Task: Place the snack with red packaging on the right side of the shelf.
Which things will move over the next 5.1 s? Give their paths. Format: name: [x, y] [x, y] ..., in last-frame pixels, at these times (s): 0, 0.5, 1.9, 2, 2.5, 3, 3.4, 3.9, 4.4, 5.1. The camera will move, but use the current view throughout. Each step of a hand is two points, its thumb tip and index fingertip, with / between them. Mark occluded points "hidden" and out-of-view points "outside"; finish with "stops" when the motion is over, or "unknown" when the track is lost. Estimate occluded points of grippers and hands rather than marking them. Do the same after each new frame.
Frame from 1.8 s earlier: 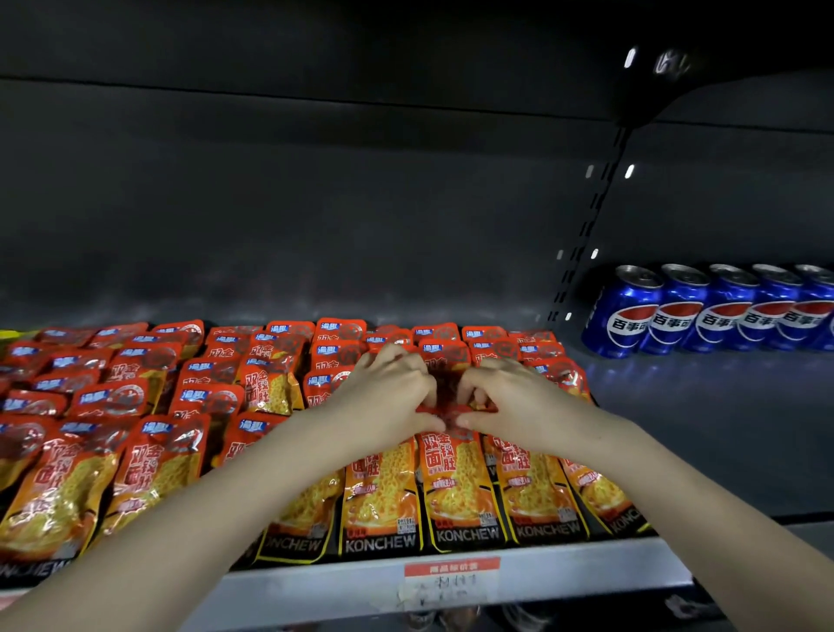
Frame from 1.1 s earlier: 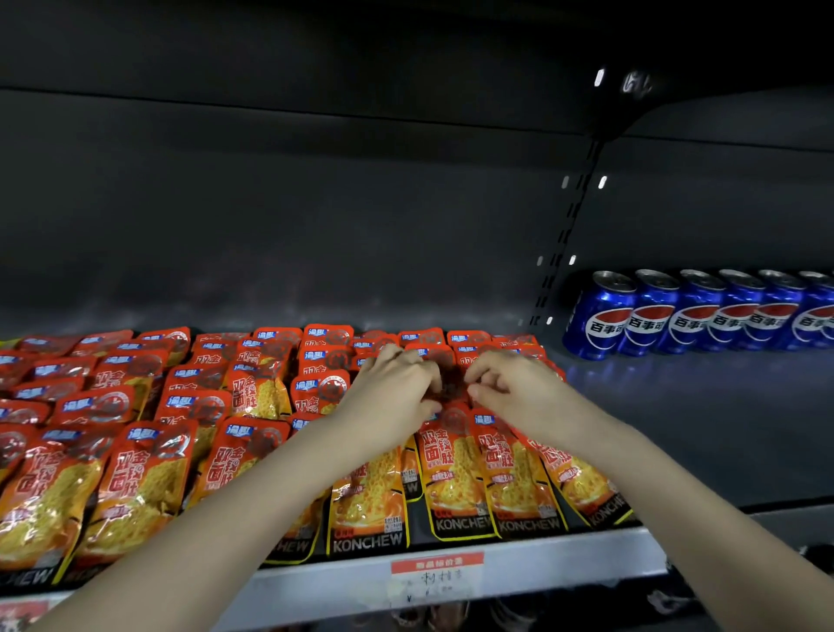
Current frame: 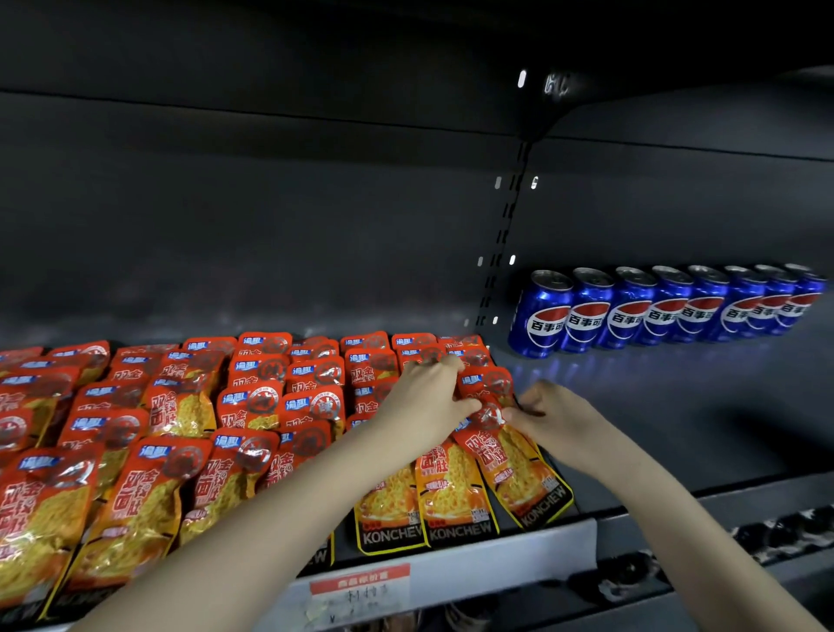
red KONCHEW snack packet: [512, 463] [516, 468] [477, 448] [477, 448] [477, 448] [477, 448] [477, 448] [477, 448] [477, 448] [500, 413]
red KONCHEW snack packet: hidden hidden [382, 372] [384, 377] [381, 396] [383, 396] [383, 396] [383, 396] hidden hidden
red KONCHEW snack packet: [451, 485] [451, 485] [451, 485] [451, 485] [451, 485] [451, 485] [451, 485] [451, 485] [451, 485] [464, 466]
left hand: [482, 396]/[464, 359] [482, 419]/[466, 401] [362, 342]/[371, 321] [363, 355]/[372, 335] [364, 383]/[373, 377] [368, 370]/[372, 368] [361, 357]/[371, 358] [372, 413]/[358, 402] [414, 409]/[411, 374] [469, 467]/[460, 377]
right hand: [498, 409]/[531, 431] [494, 433]/[526, 448] [397, 364]/[404, 363] [395, 368]/[399, 347] [389, 382]/[390, 385] [393, 369]/[394, 381] [402, 355]/[393, 369] [393, 406]/[400, 412] [467, 389]/[466, 404] [478, 418]/[466, 403]

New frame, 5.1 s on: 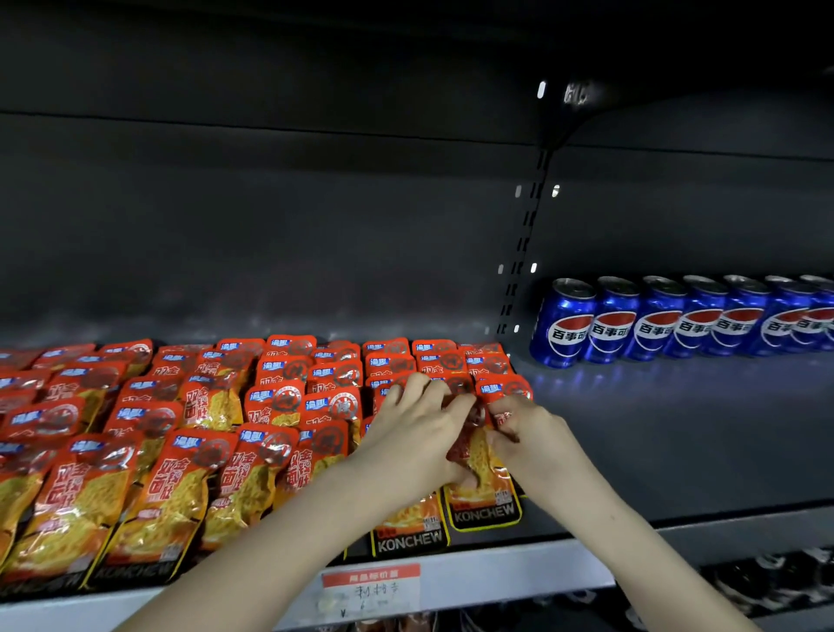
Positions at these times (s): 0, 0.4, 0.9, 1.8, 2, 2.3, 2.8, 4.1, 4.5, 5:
red KONCHEW snack packet: [511, 417] [521, 438] [531, 445] [524, 439] stops
left hand: [483, 473]/[476, 383] [487, 455]/[469, 388] [507, 408]/[491, 376] [479, 362]/[480, 358] [492, 375]/[480, 369] [488, 363]/[482, 367] [476, 358]/[469, 357] [318, 447]/[314, 396] [320, 443]/[312, 410] [351, 420]/[342, 388]
right hand: [494, 425]/[483, 409] [516, 405]/[504, 396] [512, 409]/[526, 389] [530, 362]/[528, 375] [514, 375]/[522, 387] [510, 371]/[510, 379] [501, 352]/[497, 356] [331, 397]/[343, 393] [327, 418]/[341, 414] [400, 393]/[400, 394]

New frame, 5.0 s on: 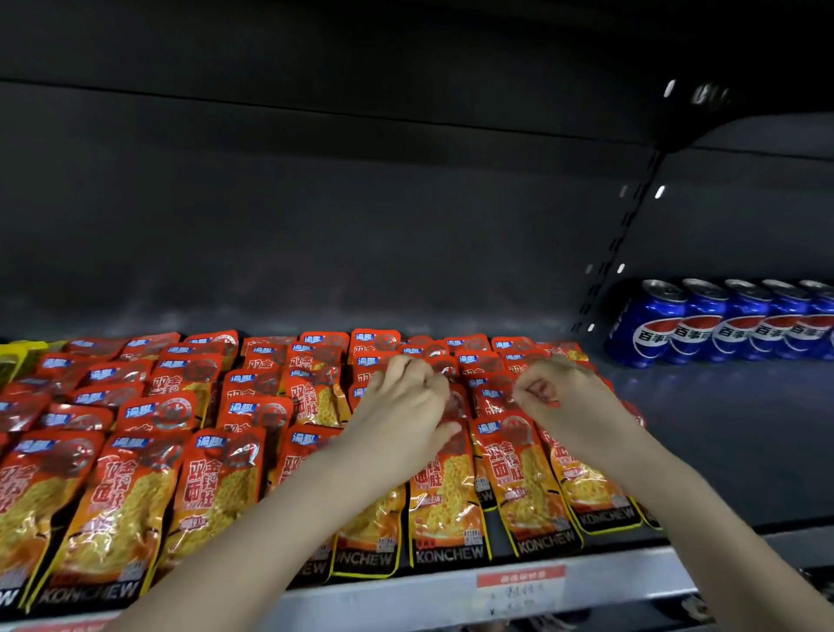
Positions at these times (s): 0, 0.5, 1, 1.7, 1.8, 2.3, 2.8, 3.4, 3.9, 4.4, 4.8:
left hand: [469, 420]/[449, 387] [513, 460]/[505, 398] [495, 384]/[486, 368] [506, 474]/[503, 399] [502, 487]/[509, 411] [517, 437]/[516, 395] [432, 434]/[415, 410] [436, 398]/[429, 395] [371, 430]/[368, 396] [375, 413]/[361, 404] [281, 399]/[286, 377]
right hand: [511, 394]/[510, 394] [517, 426]/[525, 413] [518, 390]/[533, 399] [518, 406]/[535, 419] [517, 410]/[534, 423] [533, 406]/[543, 423] [450, 420]/[462, 412] [466, 405]/[480, 411] [385, 431]/[401, 416] [393, 401]/[399, 407] [350, 402]/[356, 411]

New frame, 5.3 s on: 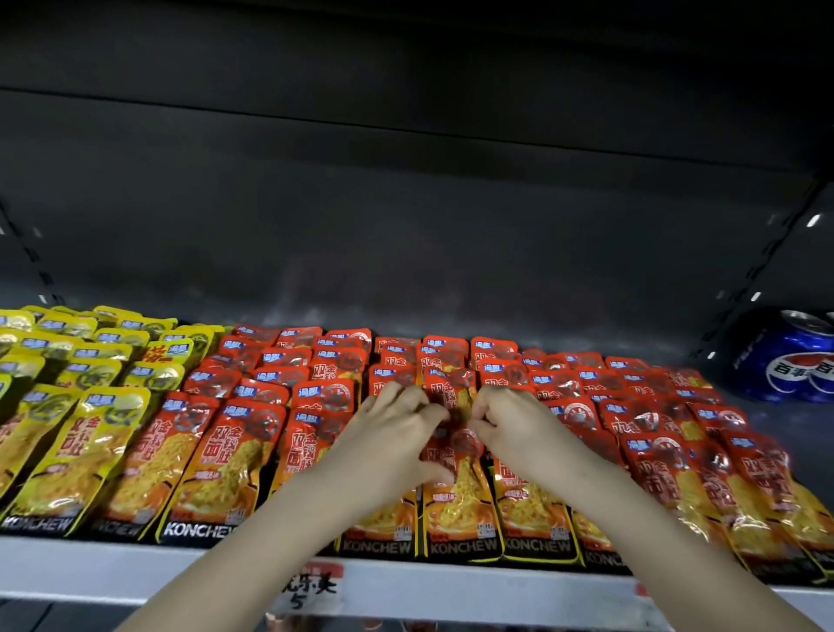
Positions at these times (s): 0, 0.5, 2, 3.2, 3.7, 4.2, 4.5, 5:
left hand: [459, 467]/[451, 396] [431, 371]/[413, 392] [378, 388]/[385, 367] [421, 429]/[418, 395] [459, 530]/[407, 503] [450, 581]/[427, 498] [459, 556]/[435, 487] [460, 477]/[443, 456]
right hand: [471, 413]/[473, 421] [471, 388]/[493, 408] [407, 384]/[416, 387] [451, 417]/[467, 423] [452, 442]/[479, 442] [473, 454]/[491, 475] [477, 451]/[491, 468] [474, 423]/[487, 441]

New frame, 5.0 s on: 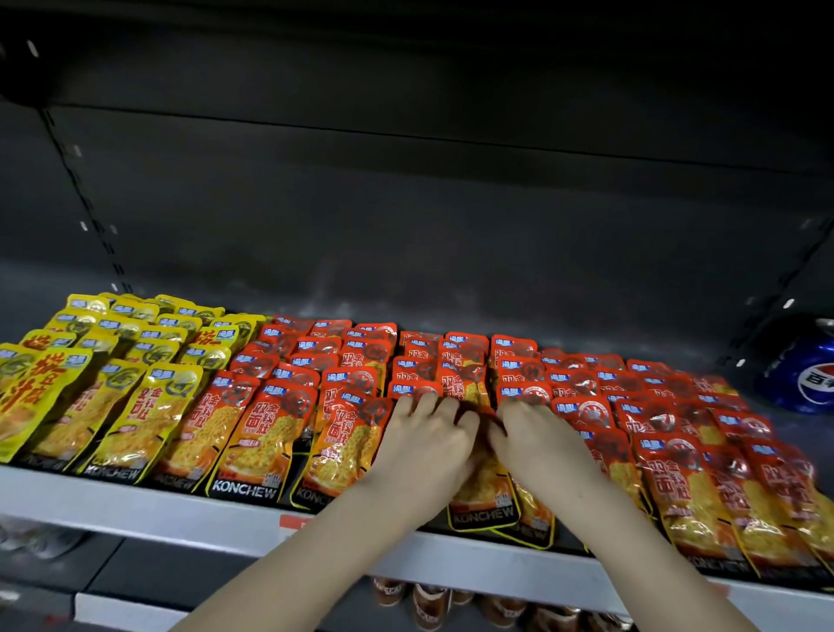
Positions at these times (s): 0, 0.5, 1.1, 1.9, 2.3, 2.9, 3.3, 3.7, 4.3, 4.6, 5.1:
left hand: [472, 462]/[457, 443] [425, 410]/[425, 401] [338, 398]/[347, 368] [329, 373]/[340, 357] [337, 352]/[345, 331] [342, 341]/[338, 322] [345, 338]/[342, 335] [338, 323]/[345, 333] [345, 325]/[355, 333] [351, 330]/[356, 341] [352, 317]/[357, 323]
right hand: [488, 414]/[500, 432] [476, 390]/[483, 392] [370, 400]/[387, 419] [373, 362]/[383, 385] [381, 350]/[390, 372] [390, 353]/[400, 368] [389, 350]/[401, 366] [385, 333]/[393, 341] [383, 330]/[395, 347] [382, 336]/[388, 352] [383, 336]/[385, 347]

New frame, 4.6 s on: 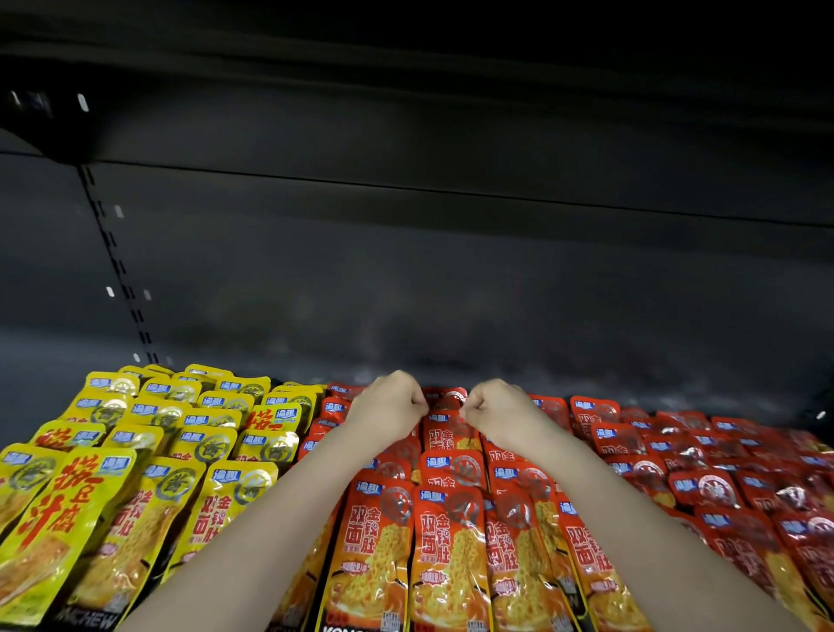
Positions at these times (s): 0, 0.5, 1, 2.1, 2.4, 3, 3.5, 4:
left hand: [423, 400]/[425, 410] [421, 384]/[424, 390] [410, 386]/[416, 392] [377, 393]/[390, 394] [352, 405]/[362, 406] [362, 415]/[362, 405] [275, 413]/[281, 413] [241, 404]/[259, 397]
right hand: [460, 406]/[466, 423] [464, 406]/[466, 418] [461, 394]/[478, 408] [450, 404]/[449, 395] [427, 399]/[426, 405] [399, 412]/[410, 418] [337, 431]/[345, 435] [317, 423]/[331, 419]

